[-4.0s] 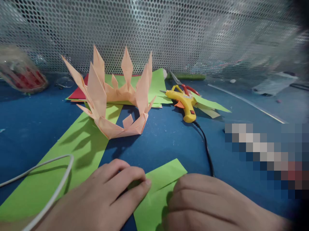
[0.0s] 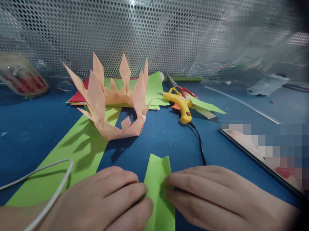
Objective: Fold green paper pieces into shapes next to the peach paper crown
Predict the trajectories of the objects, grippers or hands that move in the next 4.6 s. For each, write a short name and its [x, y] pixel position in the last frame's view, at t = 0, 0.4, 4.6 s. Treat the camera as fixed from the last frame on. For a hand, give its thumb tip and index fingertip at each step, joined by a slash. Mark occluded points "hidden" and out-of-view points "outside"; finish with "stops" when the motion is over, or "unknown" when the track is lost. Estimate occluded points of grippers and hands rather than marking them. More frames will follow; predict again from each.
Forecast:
small folded green paper: [159, 196] [156, 195] [148, 179]
left hand: [144, 215]/[153, 208] [138, 206]/[148, 204] [125, 178]/[132, 192]
right hand: [186, 197]/[172, 209] [170, 187]/[165, 205] unknown

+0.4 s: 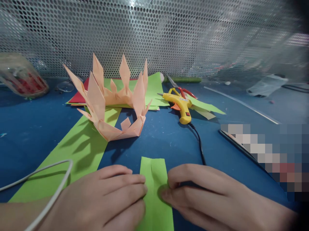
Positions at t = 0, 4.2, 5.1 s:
small folded green paper: [155, 196] [148, 180] [145, 177]
left hand: [137, 207]/[148, 205] [124, 179]/[131, 193] [134, 186]/[139, 181]

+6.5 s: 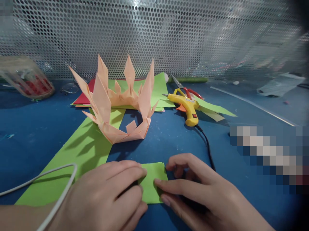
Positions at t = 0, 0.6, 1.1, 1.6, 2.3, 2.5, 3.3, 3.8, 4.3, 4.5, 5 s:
small folded green paper: [152, 184] [152, 182] [154, 185] [153, 184] [153, 184] [153, 185] [154, 185] [154, 185] [154, 185] [154, 185] [157, 192]
left hand: [142, 188]/[138, 197] [142, 198]/[149, 192] [138, 195]/[145, 202] [147, 218]/[153, 210] [146, 208]/[157, 201] [148, 212]/[157, 203] unknown
right hand: [168, 188]/[153, 190] [163, 191]/[150, 184] [169, 194]/[156, 185] [164, 188]/[153, 195] [166, 184]/[153, 189] [168, 188]/[160, 195] unknown

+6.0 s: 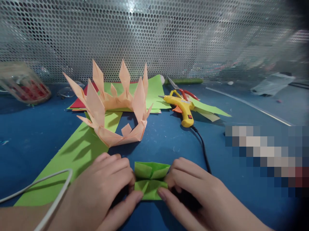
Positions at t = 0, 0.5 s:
left hand: [132, 183]/[130, 196] [141, 190]/[131, 205]

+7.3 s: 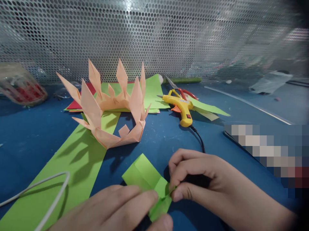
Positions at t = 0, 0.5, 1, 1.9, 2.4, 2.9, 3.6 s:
small folded green paper: [150, 188] [154, 198] [154, 198] [156, 199] [157, 200] [158, 200] [159, 204]
right hand: [164, 191]/[176, 205] [180, 228]/outside outside outside unknown

